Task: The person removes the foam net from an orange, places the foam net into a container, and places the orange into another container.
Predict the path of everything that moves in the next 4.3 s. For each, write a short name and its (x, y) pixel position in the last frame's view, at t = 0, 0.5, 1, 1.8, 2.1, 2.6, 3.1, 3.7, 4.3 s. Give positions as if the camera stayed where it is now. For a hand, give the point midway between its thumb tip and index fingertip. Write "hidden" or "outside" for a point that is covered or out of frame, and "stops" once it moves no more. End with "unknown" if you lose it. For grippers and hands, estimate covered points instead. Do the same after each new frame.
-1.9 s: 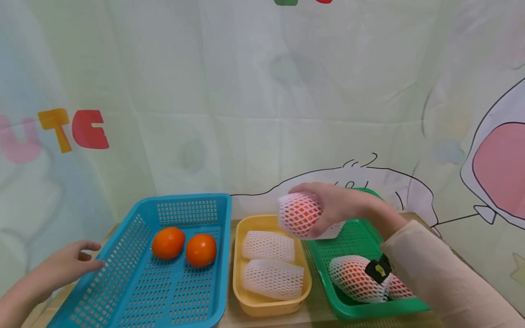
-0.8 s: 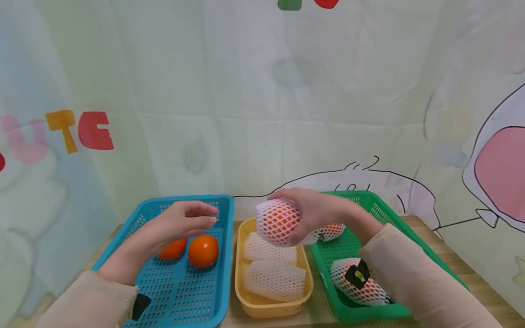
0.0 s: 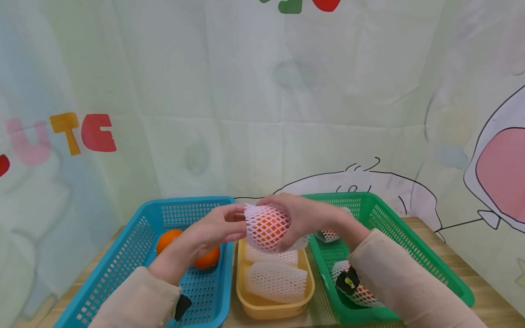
orange: (268, 227) (259, 226) (257, 227) (246, 226) (239, 225) (223, 219) (193, 229) (181, 245) (171, 260)
white foam net: (268, 228) (261, 227) (261, 227) (257, 226) (257, 225) (260, 223) (274, 246) (279, 252) (279, 253)
left hand: (244, 215) (245, 217) (243, 217) (232, 215) (226, 212) (214, 207) (183, 218) unknown
right hand: (256, 226) (247, 226) (250, 220) (253, 217) (254, 221) (259, 223) (269, 234) (270, 232) (275, 228)

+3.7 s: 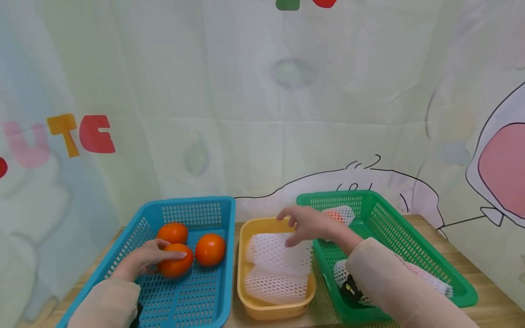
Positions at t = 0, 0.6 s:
orange: (181, 246) (171, 261)

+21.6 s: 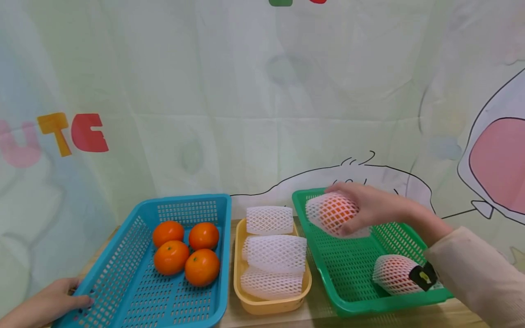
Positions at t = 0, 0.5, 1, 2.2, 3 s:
orange: (337, 213) (333, 212) (324, 213) (290, 214) (274, 220)
white foam net: (335, 215) (331, 213) (322, 214) (288, 215) (271, 221)
right hand: (321, 212) (317, 210) (308, 210) (276, 210) (259, 216)

